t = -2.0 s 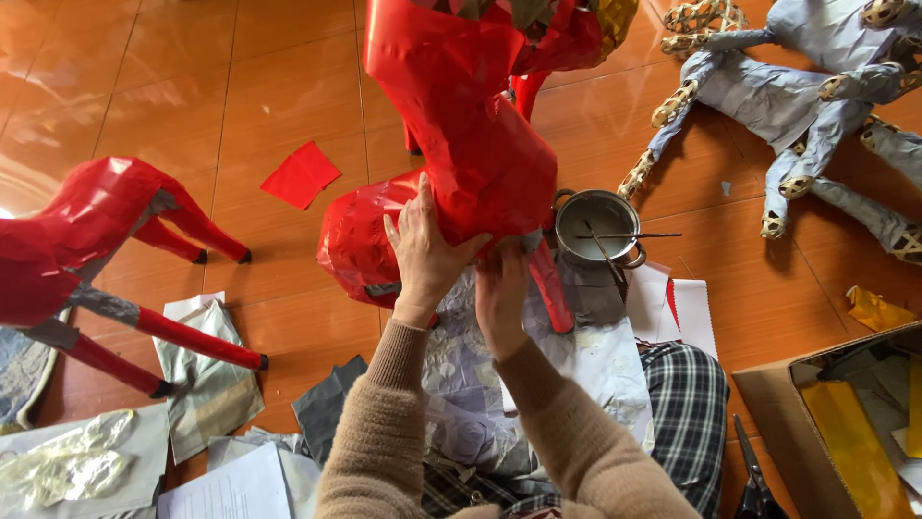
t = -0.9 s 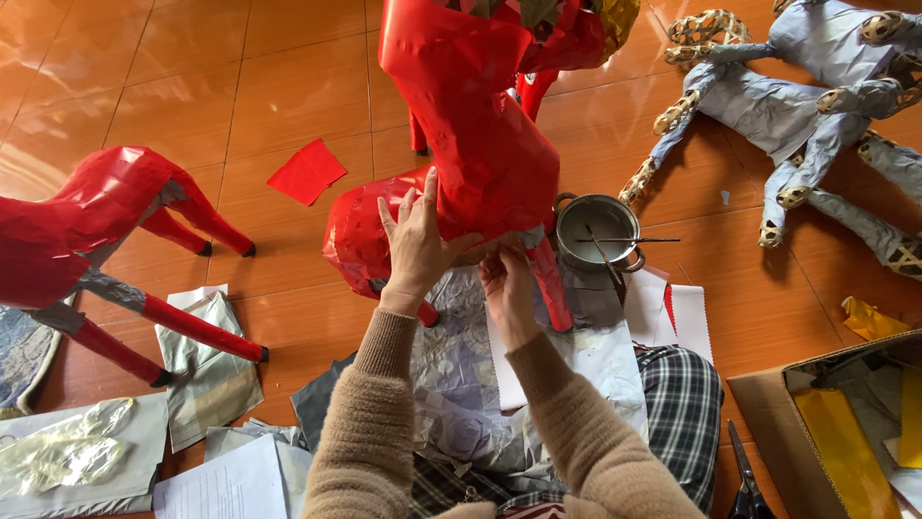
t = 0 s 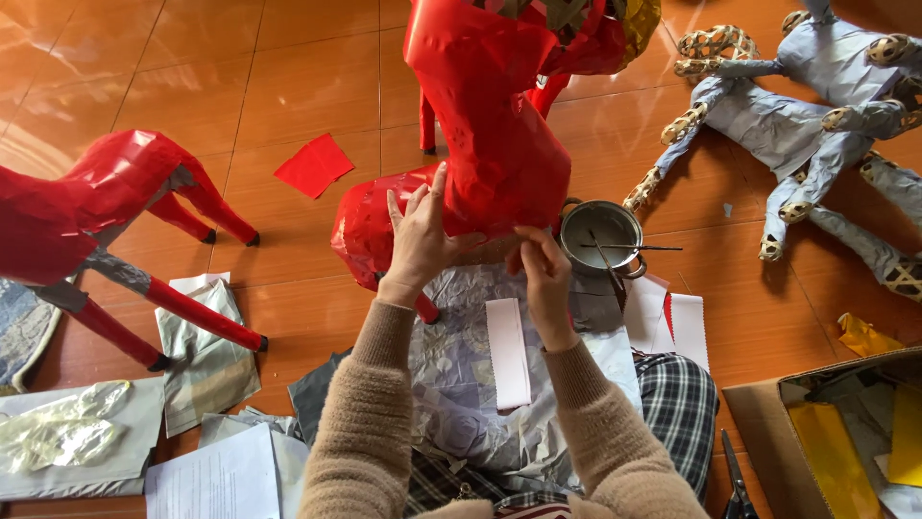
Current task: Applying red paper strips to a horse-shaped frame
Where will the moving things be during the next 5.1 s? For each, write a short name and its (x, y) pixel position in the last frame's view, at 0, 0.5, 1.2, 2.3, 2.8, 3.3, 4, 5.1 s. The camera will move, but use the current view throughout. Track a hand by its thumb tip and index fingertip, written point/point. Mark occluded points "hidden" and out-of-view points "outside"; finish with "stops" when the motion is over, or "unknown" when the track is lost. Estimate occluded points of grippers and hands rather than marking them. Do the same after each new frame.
red paper horse with woven bamboo head: (493, 151) (482, 159) (426, 170) (471, 174) (429, 190) (424, 197) (438, 195) (441, 195)
left hand: (485, 240)/(440, 163) (476, 320)/(476, 307) (518, 330)/(501, 304) (451, 336)/(430, 311) (447, 337)/(423, 310) (455, 343)/(419, 310) (449, 326)/(425, 306) (453, 323)/(430, 298)
right hand: (528, 245)/(519, 228) (524, 271)/(538, 234) (498, 225)/(506, 175) (506, 310)/(520, 277) (531, 327)/(533, 276) (558, 283)/(546, 255) (525, 253)/(525, 219) (542, 277)/(542, 239)

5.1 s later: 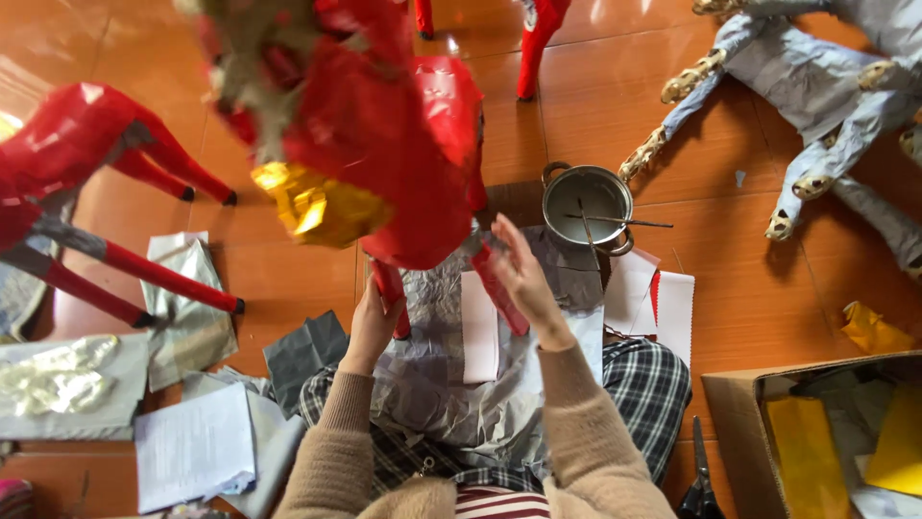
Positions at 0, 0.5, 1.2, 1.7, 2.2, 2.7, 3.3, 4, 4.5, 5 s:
red paper horse with woven bamboo head: (396, 159) (411, 162) (391, 123) (373, 116) (416, 135) (438, 149) (439, 159) (443, 171) stops
thin glue brush: (588, 231) (588, 231) (588, 231) (588, 231) (588, 231) (588, 231) (588, 231) (594, 222) (589, 237) (573, 265)
red paper strip with white back: (480, 326) (480, 326) (480, 326) (480, 326) (480, 326) (480, 326) (480, 326) (480, 326) (491, 325) (465, 303)
left hand: (407, 299)/(384, 272) (405, 307)/(385, 285) (408, 298)/(397, 276) (400, 299)/(393, 279) (413, 301)/(401, 276) (408, 309)/(402, 277) (412, 300)/(401, 269) (476, 348)/(460, 347) (488, 352)/(469, 338) (471, 338)/(467, 334)
right hand: (487, 261)/(494, 217) (473, 319)/(473, 268) (329, 60)/(323, 11) (307, 152)/(292, 111) (439, 217)/(442, 168) (492, 285)/(506, 247) (488, 279)/(502, 254) (591, 249)/(594, 246) (596, 255)/(595, 249) (576, 273)/(562, 278)

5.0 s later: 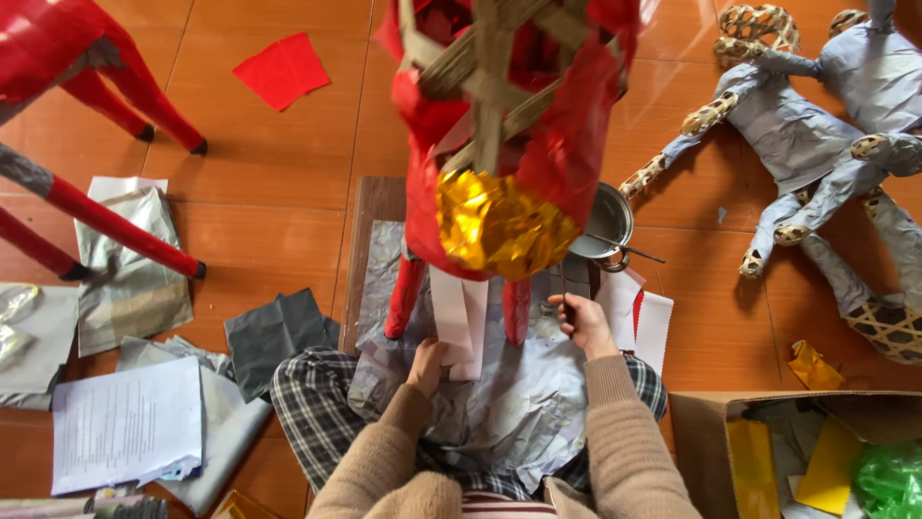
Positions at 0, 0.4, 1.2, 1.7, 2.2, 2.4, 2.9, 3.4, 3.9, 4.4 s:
thin glue brush: (562, 285) (641, 309) (463, 323) (475, 400) (498, 381) (462, 318) (468, 309) (456, 317) (461, 319) (591, 247)
left hand: (450, 345)/(445, 339) (441, 338)/(440, 339) (448, 353)/(449, 349) (438, 344)/(434, 345) (441, 348)/(441, 346) (446, 351)/(449, 345) (450, 356)/(452, 345) (448, 355)/(446, 346) (437, 349)/(434, 332) (460, 330)/(462, 332)
right hand: (566, 296)/(551, 298) (639, 334)/(625, 325) (481, 354)/(473, 333) (493, 430)/(482, 416) (503, 415)/(493, 388) (487, 360)/(476, 337) (465, 327)/(472, 336) (473, 356)/(467, 333) (494, 371)/(486, 350) (612, 284)/(606, 277)

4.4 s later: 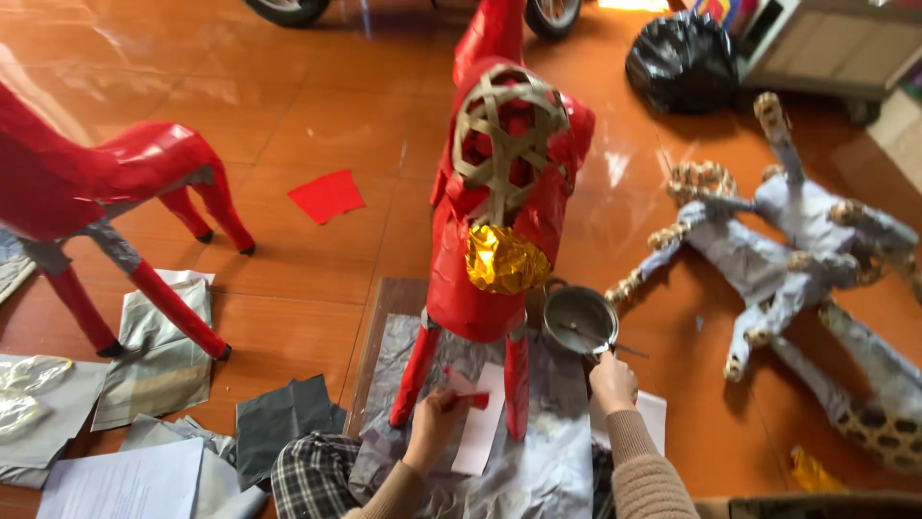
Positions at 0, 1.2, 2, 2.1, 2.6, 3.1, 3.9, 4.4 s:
red paper strip with white back: (464, 392) (496, 5) (489, 78) stops
left hand: (468, 404)/(471, 405) (334, 27)/(316, 42) (421, 143)/(442, 132) (423, 145)/(446, 132) (442, 156)/(459, 155) (424, 168)/(439, 126) (417, 229)/(430, 195) (435, 353)/(428, 334)
right hand: (606, 371)/(600, 366) (671, 20)/outside (565, 158)/(537, 142) (566, 162)/(541, 140) (551, 167)/(533, 159) (581, 188)/(573, 135) (591, 248)/(575, 195) (484, 159)/(480, 123)

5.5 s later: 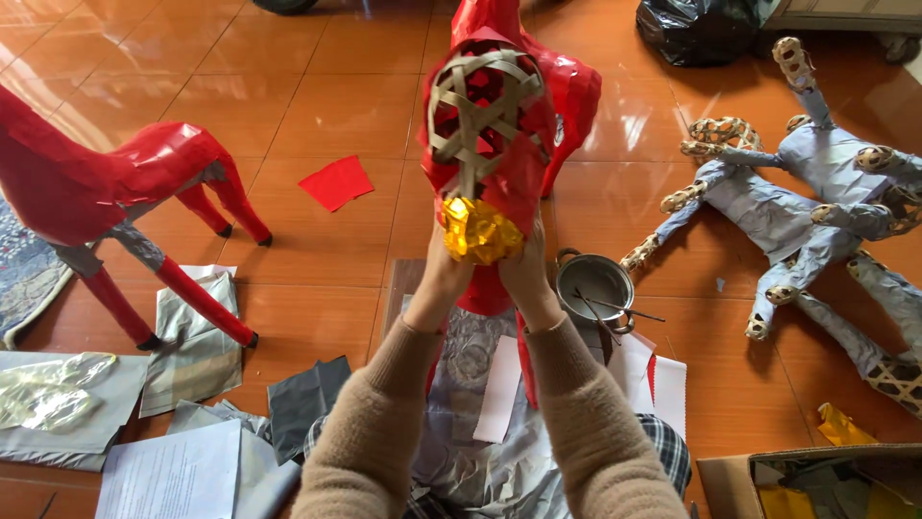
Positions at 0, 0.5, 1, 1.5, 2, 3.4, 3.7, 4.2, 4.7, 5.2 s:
red paper horse with woven bamboo head: (486, 195) (484, 208) (483, 205) (499, 234) stops
thin glue brush: (595, 314) (595, 314) (595, 314) (595, 314) (590, 298) (483, 370) (481, 363) (487, 448) (487, 387) (483, 370)
red paper strip with white back: (498, 389) (498, 389) (498, 389) (498, 389) (504, 394) (474, 395) (473, 396) (474, 397) (468, 390) (467, 381)
left hand: (493, 222)/(465, 173) (421, 186)/(429, 155) (480, 217)/(475, 183) (414, 314)/(422, 314) (502, 419)/(477, 400) (471, 408)/(472, 407) (474, 419)/(477, 415) (465, 406)/(460, 418) (464, 399)/(456, 409) (460, 396)/(460, 404)
right hand: (517, 234)/(533, 179) (537, 232)/(525, 195) (492, 203)/(527, 157) (579, 291)/(584, 269) (599, 332)/(595, 313) (512, 407)/(499, 389) (501, 396)/(490, 376) (519, 483)/(508, 470) (516, 427)/(505, 405) (492, 397)/(486, 371)

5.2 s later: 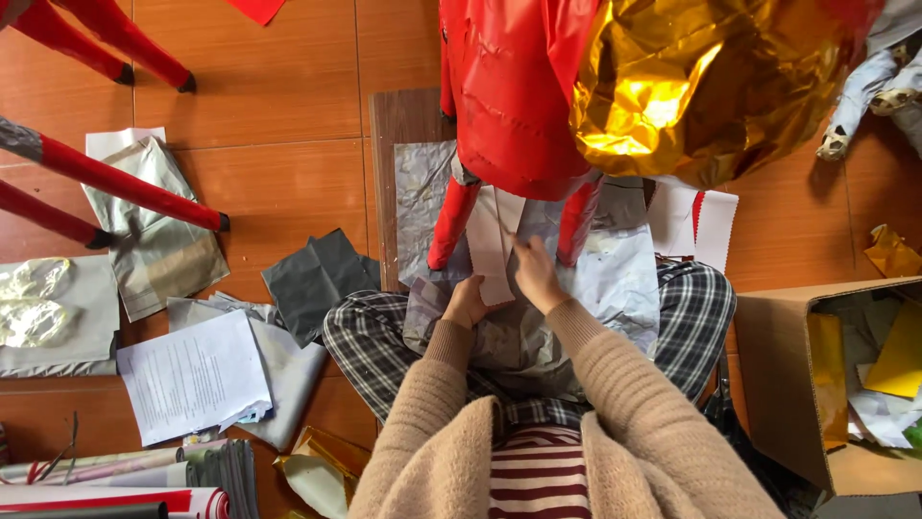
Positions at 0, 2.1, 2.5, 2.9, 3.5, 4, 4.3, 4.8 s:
thin glue brush: (507, 234) (675, 163) stops
red paper strip with white back: (488, 248) (507, 254) (540, 295) (636, 372) hidden hidden hidden hidden
left hand: (484, 269)/(482, 273) (486, 244)/(498, 241) (496, 266)/(513, 264) (401, 283)/(396, 286) unknown
right hand: (520, 264)/(512, 235) (612, 236)/(595, 227) (575, 289)/(563, 286) outside unknown

